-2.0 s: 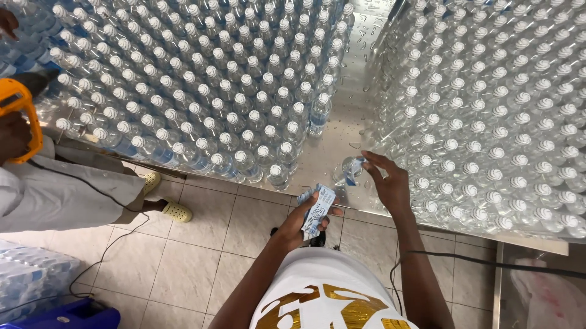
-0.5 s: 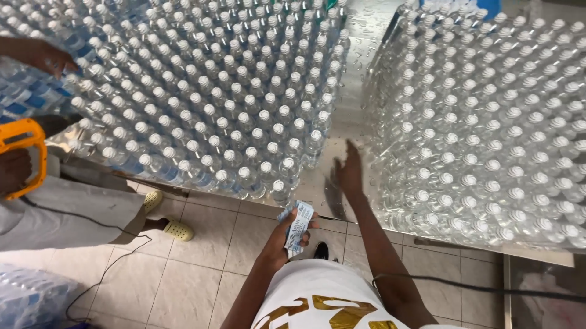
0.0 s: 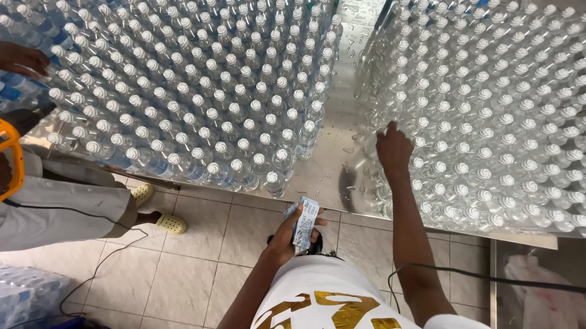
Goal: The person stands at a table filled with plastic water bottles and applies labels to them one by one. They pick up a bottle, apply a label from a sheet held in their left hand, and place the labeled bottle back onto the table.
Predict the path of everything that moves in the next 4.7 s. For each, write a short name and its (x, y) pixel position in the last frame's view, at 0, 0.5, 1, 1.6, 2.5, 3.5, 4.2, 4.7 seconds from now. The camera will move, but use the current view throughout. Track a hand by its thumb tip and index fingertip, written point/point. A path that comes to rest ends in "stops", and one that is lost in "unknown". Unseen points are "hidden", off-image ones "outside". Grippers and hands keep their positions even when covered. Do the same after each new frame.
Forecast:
stack of blue-and-white labels: (305, 224) (317, 217) (314, 225) (308, 219) (282, 221) (305, 200) (313, 204) (311, 202)
clear water bottle: (385, 139) (342, 174) (342, 174) (343, 174) (303, 153) stops
clear water bottle: hidden hidden hidden hidden hidden (369, 136) (342, 161) (342, 161)
blue-and-white label sleeve: hidden hidden (332, 207) (343, 170) (301, 162) (301, 162) hidden hidden
blue-and-white label sleeve: hidden hidden hidden hidden hidden hidden (321, 197) (344, 166)
left hand: (300, 205)/(322, 211) (318, 198)/(336, 209) (317, 201)/(335, 212) (305, 200)/(325, 208) (278, 203)/(299, 209) (304, 183)/(325, 192) (320, 180)/(336, 194) (313, 183)/(333, 195)
right hand: (378, 133)/(391, 126) (333, 198)/(344, 187) (347, 199)/(349, 190) (342, 184)/(358, 164) (325, 165)/(337, 150) (363, 129)/(372, 129) (326, 193)/(329, 180) (355, 166)/(358, 158)

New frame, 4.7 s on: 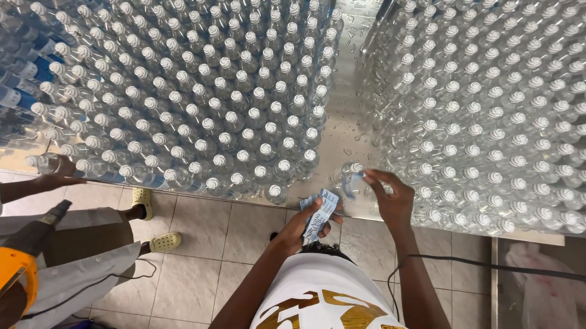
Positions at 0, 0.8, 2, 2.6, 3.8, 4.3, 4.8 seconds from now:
stack of blue-and-white labels: (319, 216) (308, 218) (293, 243) (307, 252) (369, 268) (370, 268) (336, 260)
clear water bottle: (351, 175) (347, 175) (303, 183) stops
clear water bottle: hidden hidden (403, 191) (355, 199) (361, 201) stops
blue-and-white label sleeve: hidden hidden hidden hidden hidden (379, 246) (365, 196)
left hand: (320, 197)/(340, 207) (305, 203)/(325, 207) (292, 228)/(311, 232) (308, 235)/(329, 245) (374, 246)/(388, 255) (364, 246)/(383, 249) (327, 247)/(349, 241)
right hand: (364, 178)/(367, 170) (343, 183)/(364, 161) (408, 187)/(420, 181) (365, 199)/(363, 194) (376, 256)/(370, 235) (390, 234)/(386, 225) (380, 197)/(379, 187)

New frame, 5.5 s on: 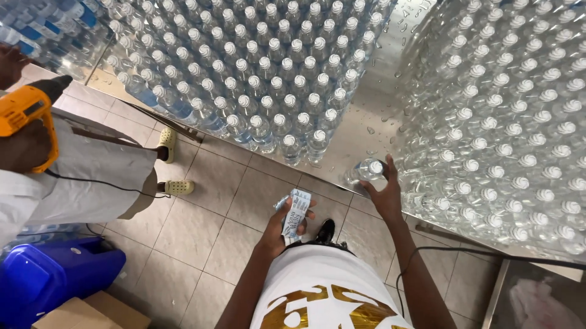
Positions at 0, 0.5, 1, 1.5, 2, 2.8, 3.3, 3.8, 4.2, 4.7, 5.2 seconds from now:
stack of blue-and-white labels: (295, 216) (283, 214) (268, 205) (280, 210) (337, 179) (343, 132) (333, 137) (327, 147) (333, 145) (341, 123) (333, 122)
clear water bottle: (366, 172) (363, 172) (315, 165) (307, 159) (307, 159) hidden hidden hidden hidden hidden hidden
blue-and-white label sleeve: (368, 170) (360, 173) (313, 168) hidden hidden hidden hidden hidden hidden hidden hidden
blue-and-white label sleeve: hidden hidden hidden hidden hidden hidden hidden hidden (344, 137) (388, 94) (391, 88)
left hand: (288, 197)/(313, 202) (276, 197)/(301, 201) (261, 188)/(286, 191) (276, 193)/(301, 201) (336, 161)/(363, 179) (339, 113)/(364, 130) (333, 119)/(358, 139) (338, 121)/(356, 142) (343, 122)/(358, 143) (344, 104)/(364, 124) (334, 100)/(355, 118)
right hand: (360, 182)/(392, 155) (349, 181)/(367, 171) (307, 174)/(336, 154) (335, 178)/(366, 158) (445, 72)/(468, 65) (394, 91)/(400, 86) (383, 137)/(388, 124) (344, 139)/(354, 124) (354, 130)/(356, 120) (407, 90)/(408, 83) (415, 87)/(415, 80)

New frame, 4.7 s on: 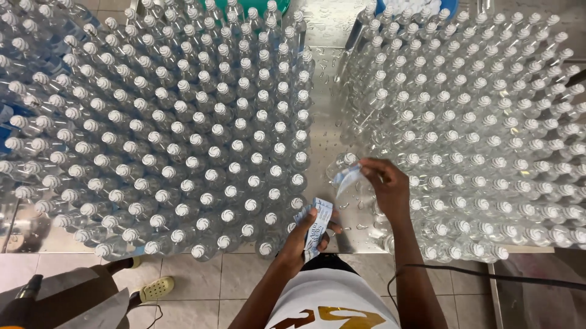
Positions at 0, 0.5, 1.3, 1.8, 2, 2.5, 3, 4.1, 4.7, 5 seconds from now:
stack of blue-and-white labels: (316, 227) (307, 225) (309, 227) (310, 233) (309, 230) (304, 214) (295, 206) (307, 209) (309, 229) (311, 234)
clear water bottle: (342, 167) (342, 167) (343, 167) (343, 168) (341, 169) (336, 142) (324, 70) hidden hidden hidden
clear water bottle: hidden hidden hidden hidden hidden hidden hidden (352, 132) (333, 166) (333, 166)
blue-and-white label sleeve: (347, 177) (345, 161) (350, 163) (342, 168) (339, 170) (334, 142) (323, 71) hidden hidden hidden
left hand: (313, 210)/(337, 216) (301, 206)/(325, 209) (304, 209)/(326, 213) (304, 214)/(327, 217) (303, 213)/(326, 214) (296, 198)/(322, 200) (284, 195)/(310, 192) (298, 191)/(325, 193) (311, 204)/(331, 206) (314, 211)/(332, 215)
right hand: (363, 170)/(362, 163) (366, 155)/(363, 148) (346, 169)/(356, 154) (334, 177)/(351, 154) (332, 179)/(346, 162) (327, 150)/(336, 138) (314, 86)/(325, 73) (351, 124)/(359, 119) (318, 211)/(317, 195) (323, 213)/(323, 197)

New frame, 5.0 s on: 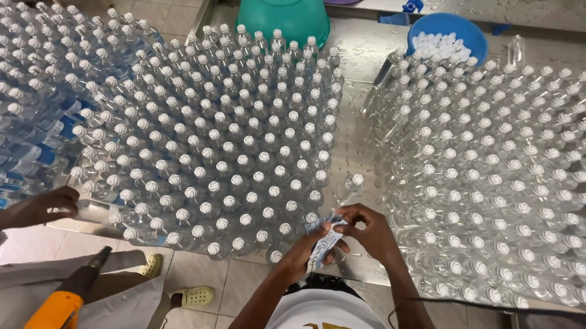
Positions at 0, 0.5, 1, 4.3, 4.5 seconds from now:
stack of blue-and-white labels: (322, 247) (319, 238) (316, 233) hidden (274, 227)
blue-and-white label sleeve: (333, 230) (360, 202) (357, 183) hidden hidden
left hand: (328, 224)/(345, 232) (317, 219)/(341, 226) (311, 216)/(334, 221) unknown
right hand: (337, 229)/(338, 214) (368, 191)/(369, 182) (366, 174)/(361, 167) (400, 112)/(410, 109) (395, 111)/(399, 114)

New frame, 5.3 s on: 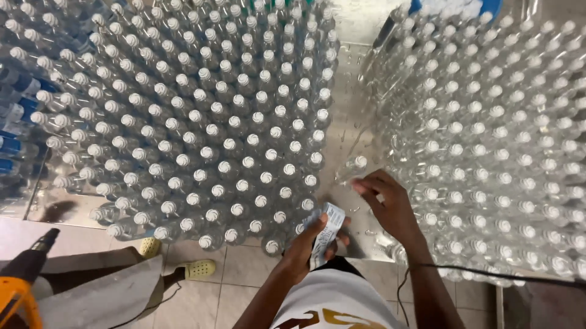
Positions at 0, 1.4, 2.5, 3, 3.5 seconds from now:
stack of blue-and-white labels: (326, 234) (306, 239) (289, 226) (274, 217) (283, 212)
clear water bottle: (352, 169) (355, 168) (354, 151) (341, 130) (348, 113)
blue-and-white label sleeve: hidden (359, 163) (351, 153) (343, 132) (344, 116)
left hand: (323, 215)/(349, 223) (304, 225)/(325, 224) (281, 213)/(304, 207) (266, 209)/(287, 197) (273, 201)/(295, 193)
right hand: (358, 189)/(351, 183) (356, 172)/(373, 162) (339, 168)/(337, 165) (334, 150)/(337, 137) (333, 127)/(347, 109)

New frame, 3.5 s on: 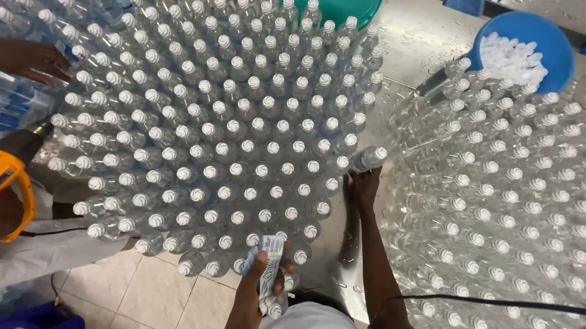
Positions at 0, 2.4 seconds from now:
stack of blue-and-white labels: (270, 265) (211, 312)
left hand: (263, 253)/(289, 244) (190, 303)/(235, 288)

